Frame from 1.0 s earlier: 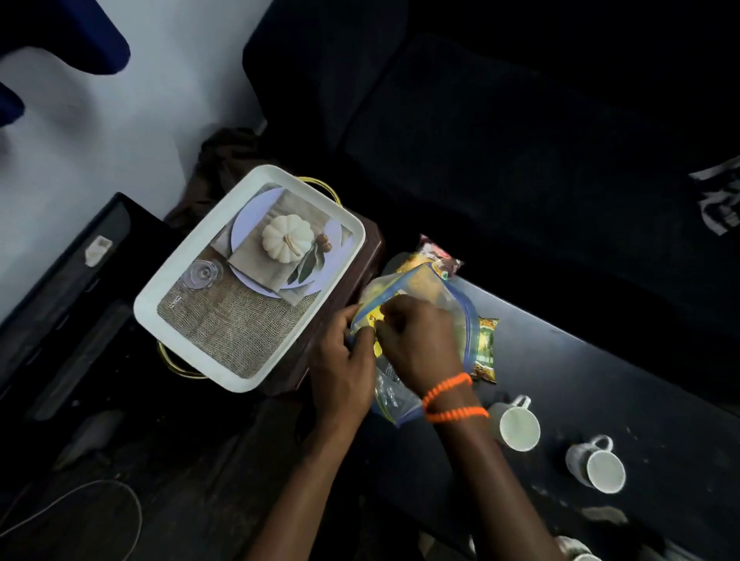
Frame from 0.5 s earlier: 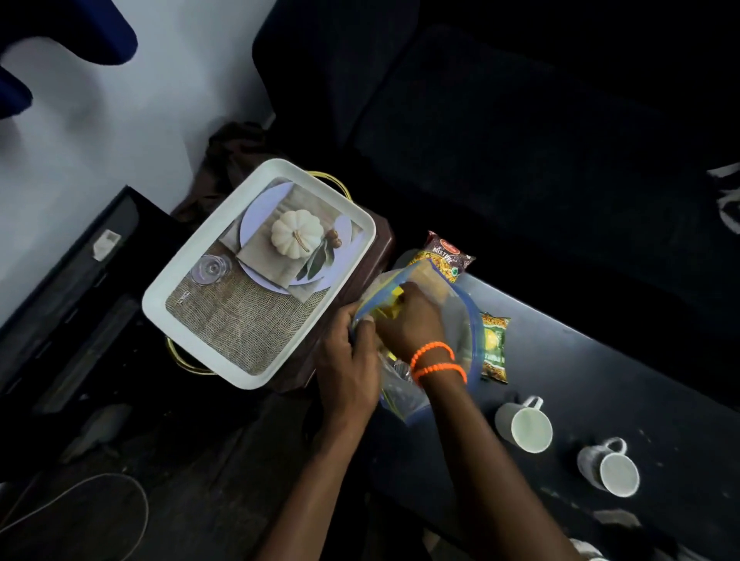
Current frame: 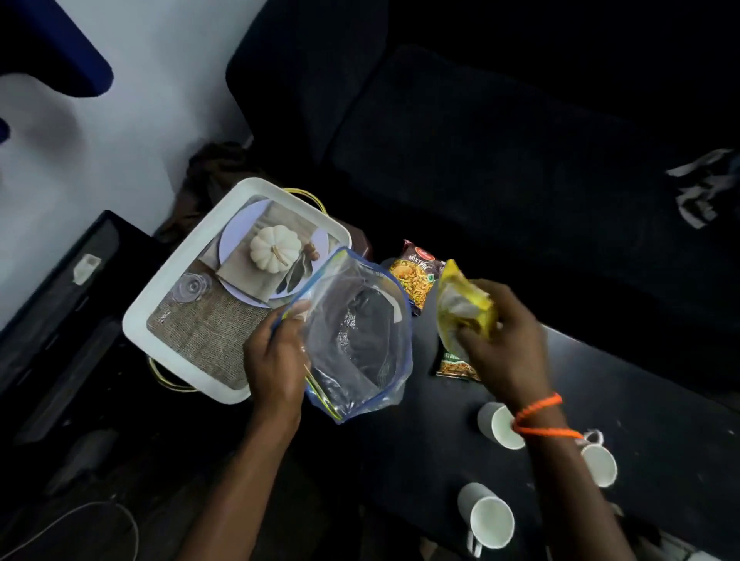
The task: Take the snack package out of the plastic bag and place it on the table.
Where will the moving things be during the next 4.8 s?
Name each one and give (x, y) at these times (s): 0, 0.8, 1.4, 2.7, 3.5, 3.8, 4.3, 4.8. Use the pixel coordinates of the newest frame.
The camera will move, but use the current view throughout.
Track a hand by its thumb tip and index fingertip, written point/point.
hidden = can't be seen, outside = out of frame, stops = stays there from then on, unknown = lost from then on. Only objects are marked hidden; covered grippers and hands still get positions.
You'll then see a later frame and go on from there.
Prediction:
clear zip bag with blue seal: (350, 335) (482, 399) (711, 475) outside outside hidden hidden hidden
yellow soya chunks packet: (462, 307) (417, 351) stops
green snack packet: (458, 365) (458, 365) (458, 365) (458, 365) (458, 365) (458, 365) (467, 346) (565, 349)
left hand: (297, 320)/(311, 303) (471, 385)/(491, 384) (633, 433)/(665, 422) outside outside (610, 372)/(616, 360) (463, 350)/(458, 325) (555, 353)/(554, 322)
right hand: (459, 333)/(465, 288) (483, 409)/(482, 383) (651, 464)/(660, 445) outside outside (651, 405)/(673, 380) (465, 347)/(480, 348) (555, 352)/(556, 349)

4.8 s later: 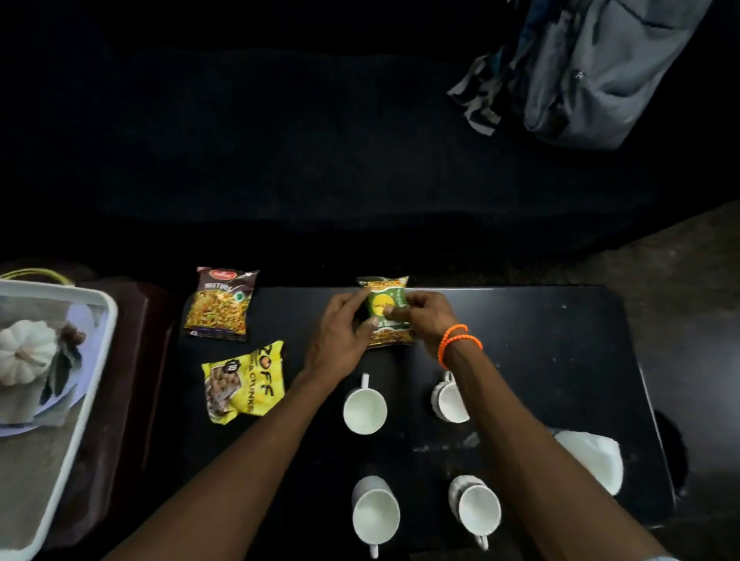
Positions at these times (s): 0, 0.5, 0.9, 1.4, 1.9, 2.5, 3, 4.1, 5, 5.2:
yellow soya chunks packet: (244, 383) (244, 383) (244, 383) (246, 372) (276, 364) (392, 310) (389, 324) (381, 322) (391, 324) (391, 324)
green snack packet: (386, 310) (468, 320) stops
brown Mixture snack packet: (221, 303) (221, 303) (221, 303) (221, 303) (221, 303) (221, 303) (221, 303) (193, 302) (314, 315) (312, 314)
left hand: (375, 319)/(367, 288) (470, 335)/(460, 297) (468, 335)/(458, 299) (261, 366)/(232, 358) (250, 358)/(250, 360) (382, 310)/(366, 281) (386, 344)/(375, 294) (251, 272)/(243, 265) (298, 318)/(281, 297) (303, 321)/(300, 285)
right hand: (381, 316)/(386, 310) (467, 327)/(478, 312) (470, 327)/(485, 311) (309, 330)/(324, 325) (279, 359)/(287, 345) (405, 318)/(425, 299) (400, 337)/(398, 303) (345, 310)/(351, 297) (313, 323)/(331, 314) (323, 312)/(326, 284)

